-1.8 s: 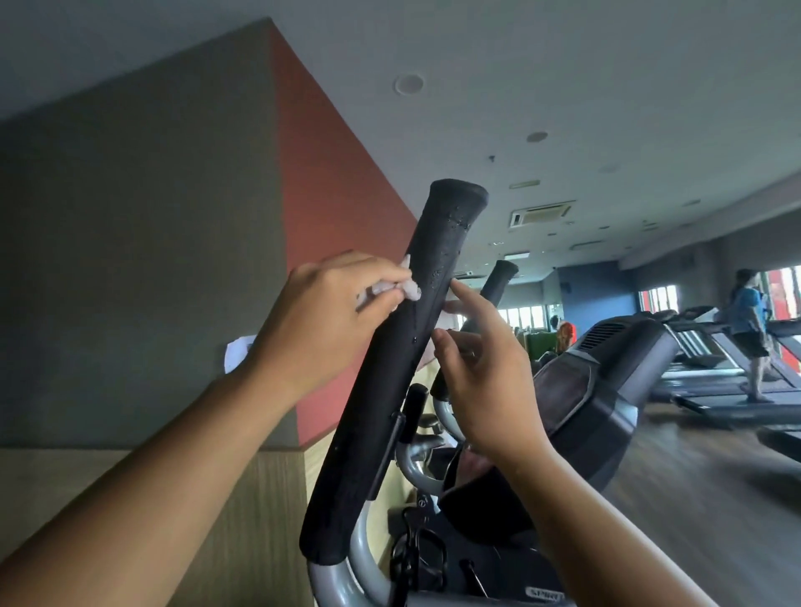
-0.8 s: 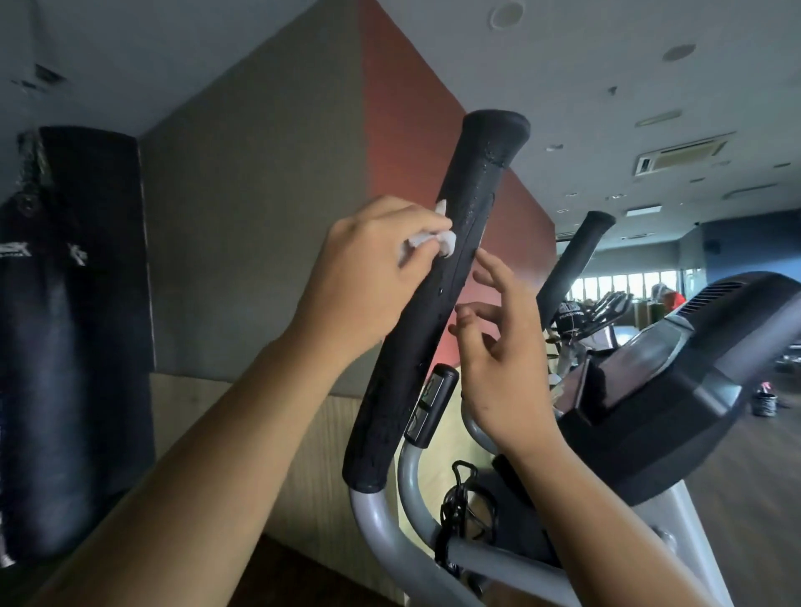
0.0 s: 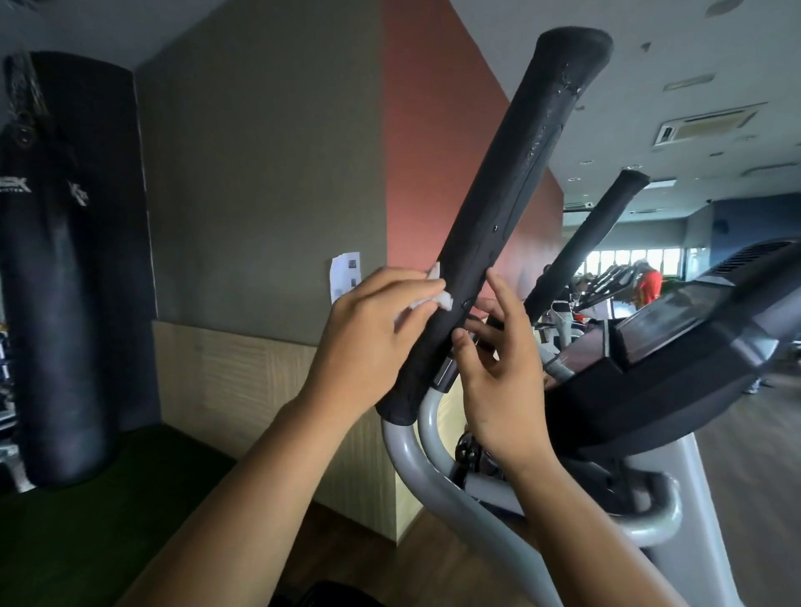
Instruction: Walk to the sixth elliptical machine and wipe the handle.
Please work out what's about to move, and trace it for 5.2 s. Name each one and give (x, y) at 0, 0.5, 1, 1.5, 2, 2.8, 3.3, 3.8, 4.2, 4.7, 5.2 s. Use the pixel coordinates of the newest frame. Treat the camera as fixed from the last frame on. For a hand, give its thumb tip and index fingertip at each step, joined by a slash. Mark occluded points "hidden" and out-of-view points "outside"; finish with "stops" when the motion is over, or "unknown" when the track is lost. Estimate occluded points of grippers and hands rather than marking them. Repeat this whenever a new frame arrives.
small white wipe: (434, 294) (389, 347) (384, 397) (397, 404) (425, 343) (523, 124) (525, 175) (473, 271) (482, 246) (413, 411) (616, 77)
left hand: (423, 304)/(433, 283) (384, 353)/(395, 333) (371, 409)/(376, 389) (385, 412)/(394, 396) (404, 363)/(415, 339) (511, 142)/(517, 100) (510, 182)/(526, 141) (456, 296)/(467, 264) (468, 274)/(473, 241) (412, 432)/(405, 412) (593, 97)/(608, 67)
right hand: (461, 334)/(485, 274) (459, 338)/(486, 280) (457, 338)/(486, 282) (456, 338)/(481, 280) (470, 331)/(485, 282) (530, 213)/(549, 158) (518, 231)/(536, 172) (514, 236)/(537, 177) (500, 267)/(508, 219) (481, 307)/(481, 268) (507, 255)/(502, 229)

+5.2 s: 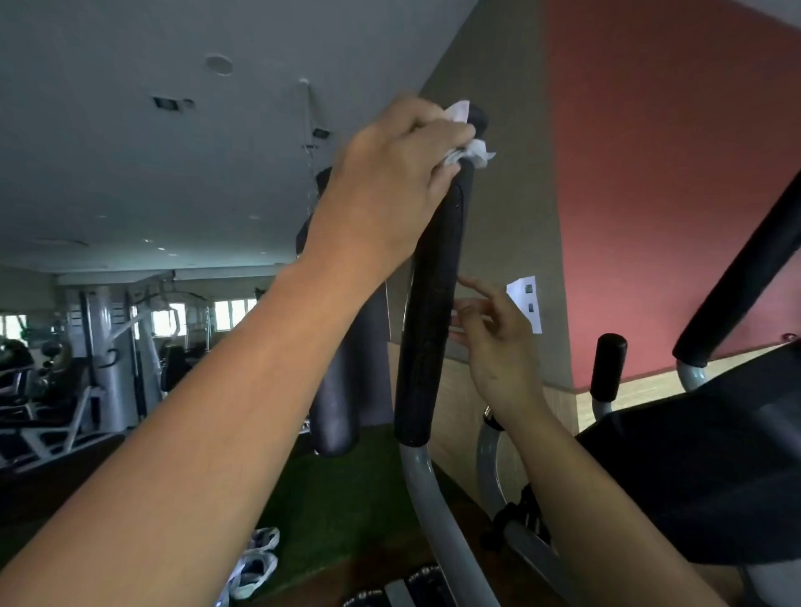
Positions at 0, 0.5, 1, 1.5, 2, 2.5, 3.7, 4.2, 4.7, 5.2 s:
small white wipe: (466, 141) (441, 238) (441, 265) (415, 393) (375, 435) (366, 381) (413, 312) (424, 163) (395, 295) (409, 287)
left hand: (442, 168)/(457, 136) (427, 250)/(436, 224) (428, 285)/(435, 264) (425, 421)/(418, 399) (370, 441)/(378, 419) (371, 379)/(374, 358) (406, 312)/(418, 298) (417, 160)/(428, 155) (387, 300)/(400, 295) (400, 276)/(414, 282)
right hand: (465, 299)/(455, 276) (464, 304)/(452, 286) (473, 335)/(453, 310) (463, 370)/(448, 340) (431, 387)/(435, 362) (398, 390)/(420, 354) (402, 384)/(408, 359) (410, 336)/(403, 292) (411, 334)/(408, 291) (414, 334)/(417, 290)

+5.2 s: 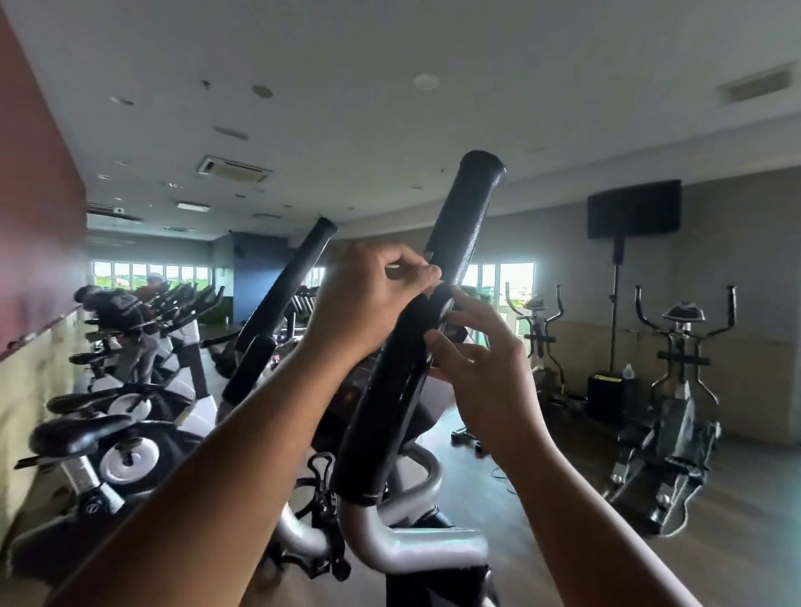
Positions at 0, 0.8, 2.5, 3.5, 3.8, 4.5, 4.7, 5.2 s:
small white wipe: (427, 282) (389, 354) (330, 463) hidden hidden hidden hidden hidden
left hand: (436, 268)/(427, 277) (387, 351)/(393, 327) (328, 479)/(338, 453) unknown
right hand: (427, 336)/(449, 288) (429, 338)/(447, 288) (384, 463)/(404, 419) (391, 364)/(418, 318) (389, 367)/(415, 316) (391, 366)/(413, 319) (394, 366)/(416, 319) (389, 378)/(414, 336)

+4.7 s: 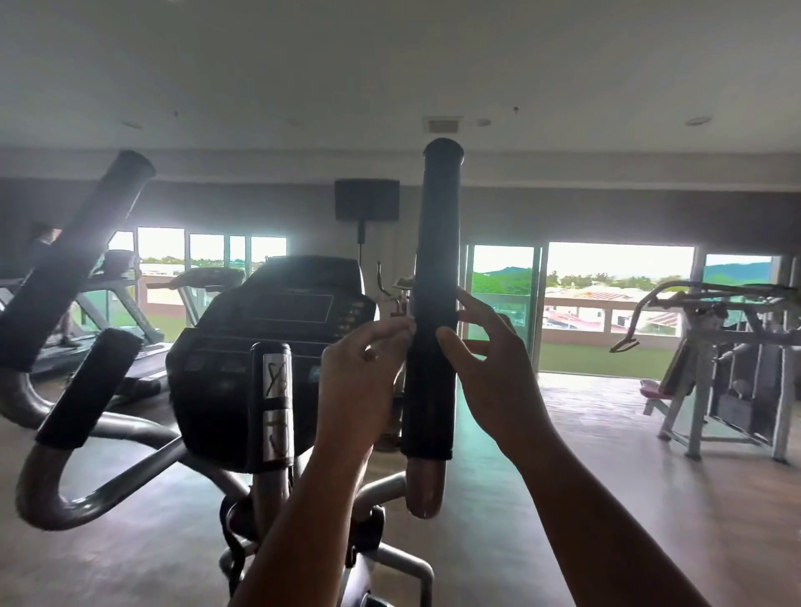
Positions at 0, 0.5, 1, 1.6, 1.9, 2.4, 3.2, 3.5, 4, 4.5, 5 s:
small white wipe: hidden hidden (407, 437) (444, 447) (466, 453) (546, 417) (476, 297) (462, 266) (436, 235) (446, 201) (445, 194)
left hand: (410, 325)/(417, 312) (399, 434)/(407, 414) (401, 447)/(408, 427) (433, 439)/(439, 416) (457, 459)/(455, 439) (566, 419)/(550, 413) (485, 237)/(480, 202) (464, 226)/(467, 202) (465, 227)/(474, 194) (456, 227)/(463, 195) (457, 226)/(465, 194)
right hand: (442, 330)/(453, 286) (447, 340)/(455, 301) (448, 355)/(455, 316) (453, 374)/(454, 333) (487, 424)/(475, 393) (540, 438)/(521, 397) (489, 295)/(468, 288) (473, 264)/(456, 252) (439, 240)/(432, 224) (444, 214)/(441, 196) (444, 203)/(449, 184)

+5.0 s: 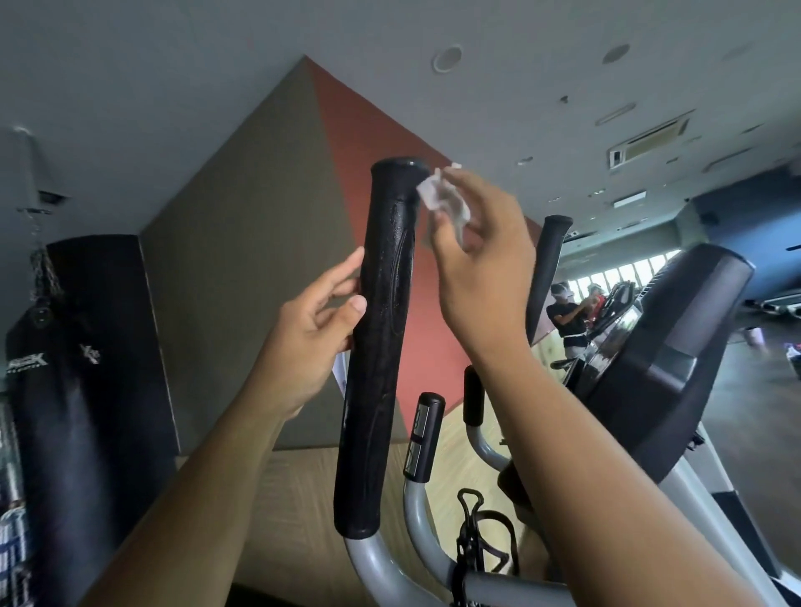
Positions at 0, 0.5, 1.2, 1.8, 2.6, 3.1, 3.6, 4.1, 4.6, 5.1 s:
small white wipe: (443, 200) (421, 279) (391, 395) (388, 439) (376, 495) (381, 503) (317, 573) (240, 550) (292, 505) (384, 439)
left hand: (359, 303)/(362, 252) (359, 303)/(363, 252) (347, 347)/(354, 297) (347, 359)/(352, 312) (345, 413)/(344, 364) (343, 425)/(340, 375) (311, 493)/(317, 488) (224, 561)/(243, 547) (287, 511)/(286, 495) (381, 447)/(387, 435)
right hand: (436, 222)/(437, 183) (420, 299)/(415, 260) (391, 422)/(389, 383) (388, 459)/(383, 432) (379, 515)/(373, 487) (392, 519)/(384, 485) (323, 592)/(310, 556) (245, 565)/(248, 556) (312, 527)/(300, 501) (382, 490)/(384, 473)

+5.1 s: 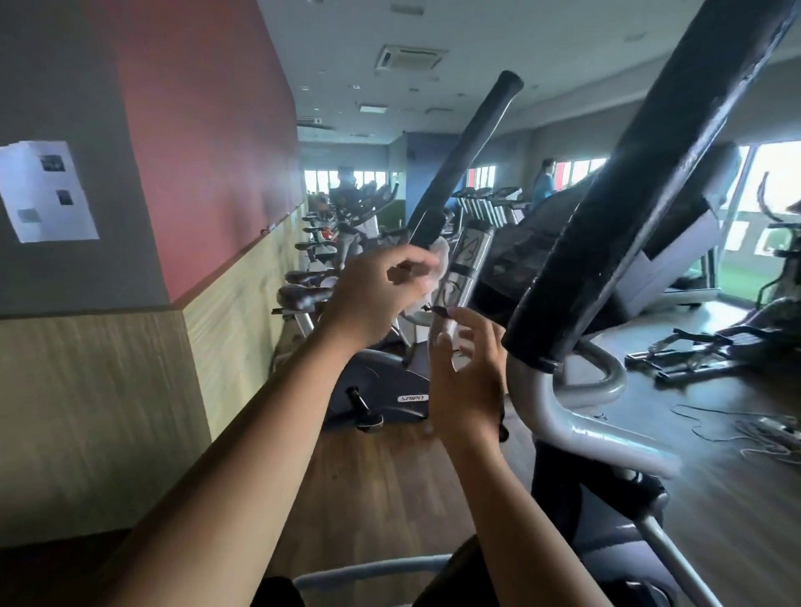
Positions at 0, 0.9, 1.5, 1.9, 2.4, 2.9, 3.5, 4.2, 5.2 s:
small white wipe: (432, 269) (451, 307) (473, 264) (461, 257) (468, 240) (490, 236) (468, 255) (433, 312) hidden
left hand: (429, 279)/(436, 265) (441, 309)/(452, 297) (466, 270)/(473, 257) (460, 269)/(464, 243) (472, 242)/(479, 226) (478, 242)/(485, 227) (455, 259)/(462, 244) (427, 317)/(434, 302) (375, 221)/(381, 222)
right hand: (447, 329)/(447, 310) (450, 335)/(457, 315) (450, 340)/(458, 324) (450, 336)/(458, 321) (450, 335)/(449, 333) (449, 334)/(458, 319) (451, 333)/(452, 319) (446, 336)/(447, 327) (390, 241)/(403, 223)

